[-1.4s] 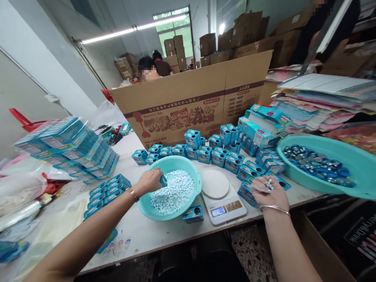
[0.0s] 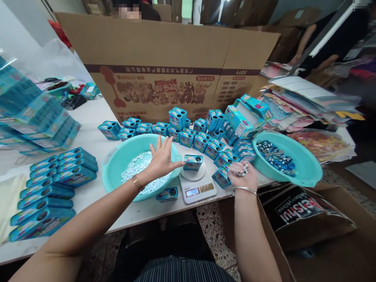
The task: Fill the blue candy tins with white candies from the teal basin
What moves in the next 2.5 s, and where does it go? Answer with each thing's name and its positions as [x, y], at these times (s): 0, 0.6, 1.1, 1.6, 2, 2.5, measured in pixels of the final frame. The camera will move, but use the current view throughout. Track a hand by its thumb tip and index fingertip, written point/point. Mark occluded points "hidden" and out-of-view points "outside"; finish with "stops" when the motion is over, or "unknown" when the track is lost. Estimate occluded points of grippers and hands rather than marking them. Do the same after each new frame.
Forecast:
handful of white candies: [241, 171] [232, 163] [220, 155] [212, 152] [214, 154] [215, 156]
left hand: [185, 163]/[173, 135] [194, 166]/[190, 142] [199, 167]/[199, 148] [206, 154]/[206, 156] [207, 153]/[209, 157] [209, 156]/[210, 158]
right hand: [242, 161]/[246, 168] [232, 152]/[236, 159] [222, 144]/[224, 150] [214, 142]/[216, 146] [215, 145]/[217, 146] [215, 146]/[217, 149]

